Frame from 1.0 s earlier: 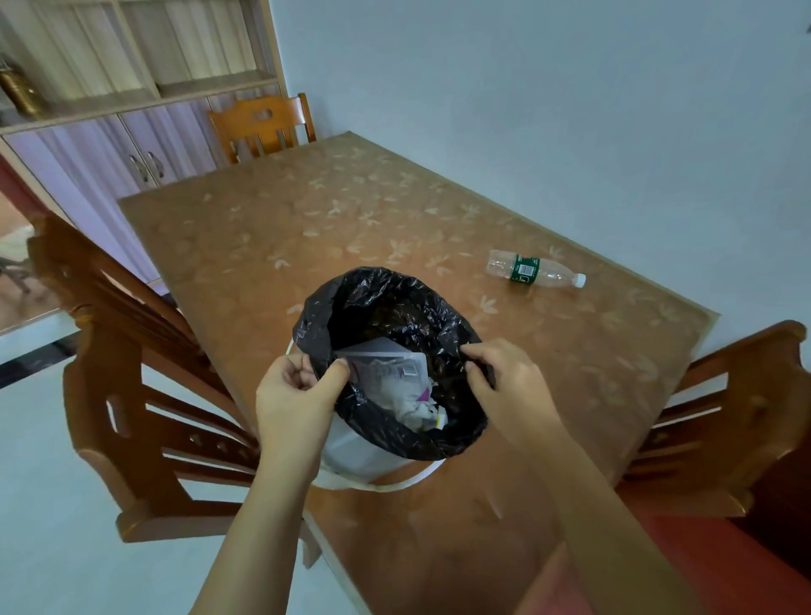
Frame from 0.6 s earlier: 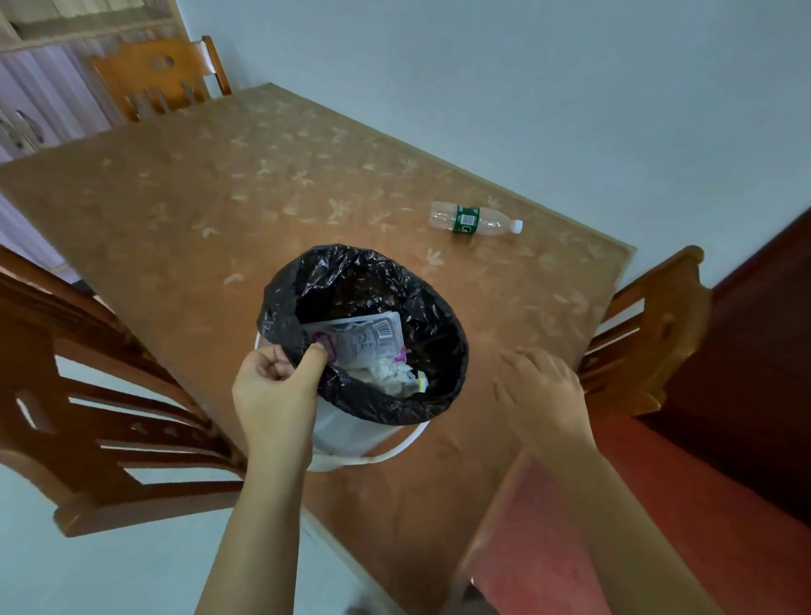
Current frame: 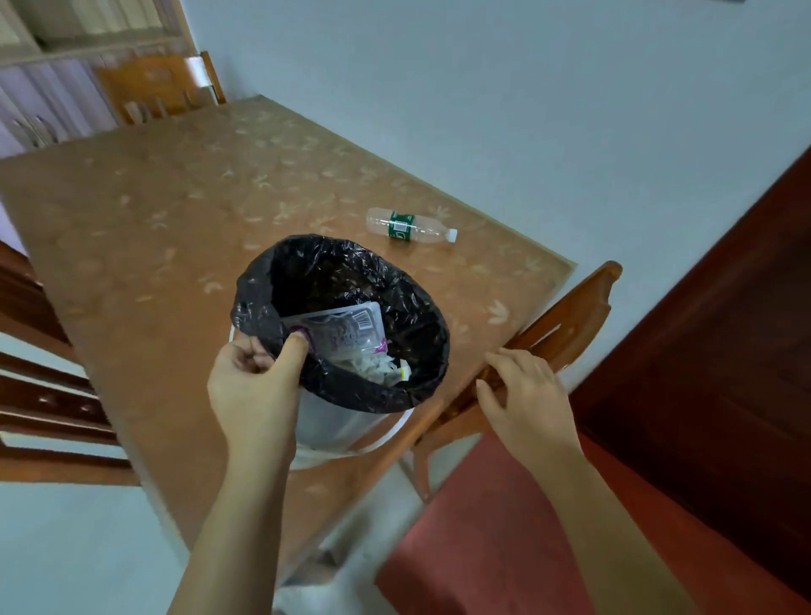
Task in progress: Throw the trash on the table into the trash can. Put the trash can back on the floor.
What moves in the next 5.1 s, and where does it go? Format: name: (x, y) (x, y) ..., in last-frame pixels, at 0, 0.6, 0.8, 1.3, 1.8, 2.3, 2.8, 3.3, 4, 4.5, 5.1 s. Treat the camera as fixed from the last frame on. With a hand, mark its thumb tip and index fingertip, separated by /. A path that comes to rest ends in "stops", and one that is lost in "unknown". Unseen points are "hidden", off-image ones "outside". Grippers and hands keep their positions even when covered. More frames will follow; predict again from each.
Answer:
trash can with black liner: (338, 345) (415, 259) (398, 230) (414, 202) (422, 200) (425, 217) (444, 228) (449, 225) (432, 239) (389, 304) outside
clear plastic bottle with green label: (411, 228) (411, 228) (411, 228) (411, 228) (410, 226) (424, 229) (440, 219) (417, 216) (429, 261) (384, 310) outside
left hand: (293, 334)/(263, 366) (375, 242)/(357, 266) (364, 219)/(351, 242) (391, 199)/(386, 219) (401, 199)/(403, 215) (398, 219)/(406, 232) (418, 226)/(417, 248) (425, 225)/(419, 249) (400, 255)/(413, 268) (369, 335)/(381, 362) outside
right hand: (482, 382)/(488, 356) (523, 290)/(522, 272) (503, 260)/(504, 245) (469, 230)/(464, 222) (449, 235)/(446, 225) (457, 250)/(458, 244) (491, 232)/(489, 228) (489, 197)/(487, 184) (462, 210)/(451, 202) (423, 272)/(405, 263) (295, 494)/(273, 479)

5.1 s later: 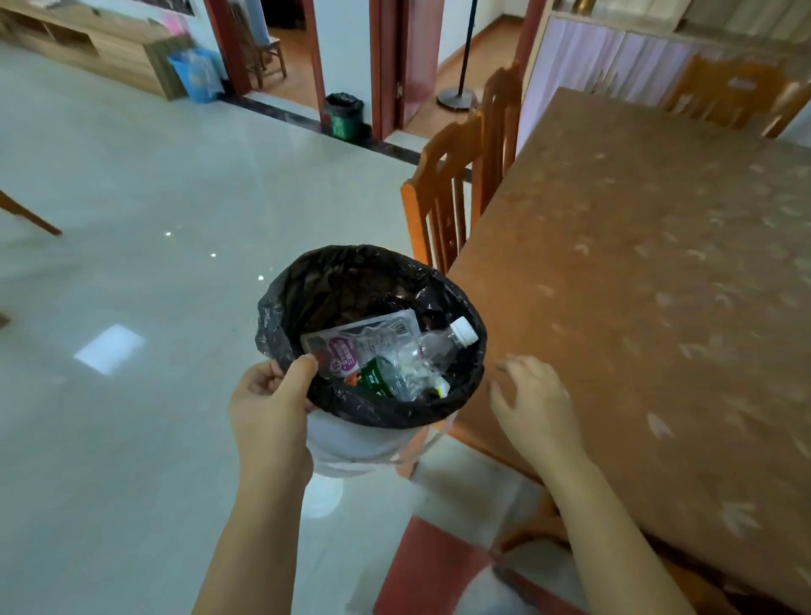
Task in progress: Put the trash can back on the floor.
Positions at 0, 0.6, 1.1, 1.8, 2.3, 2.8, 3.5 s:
trash can with black liner: (370, 355) (237, 229) (241, 138) (266, 79) (370, 91) (394, 160) (387, 239)
clear plastic bottle with green label: (408, 366) (264, 247) (262, 151) (278, 90) (372, 101) (386, 159) (378, 237)
left hand: (308, 354)/(287, 381) (188, 226)/(172, 236) (202, 136)/(191, 142) (245, 71)/(237, 71) (357, 79)/(352, 78) (387, 148)/(389, 146) (380, 224)/(384, 224)
right hand: (496, 381)/(496, 360) (339, 241)/(346, 233) (317, 160)/(325, 159) (321, 105)/(331, 106) (392, 122)/(400, 125) (381, 166)/(387, 172) (366, 230)/(370, 235)

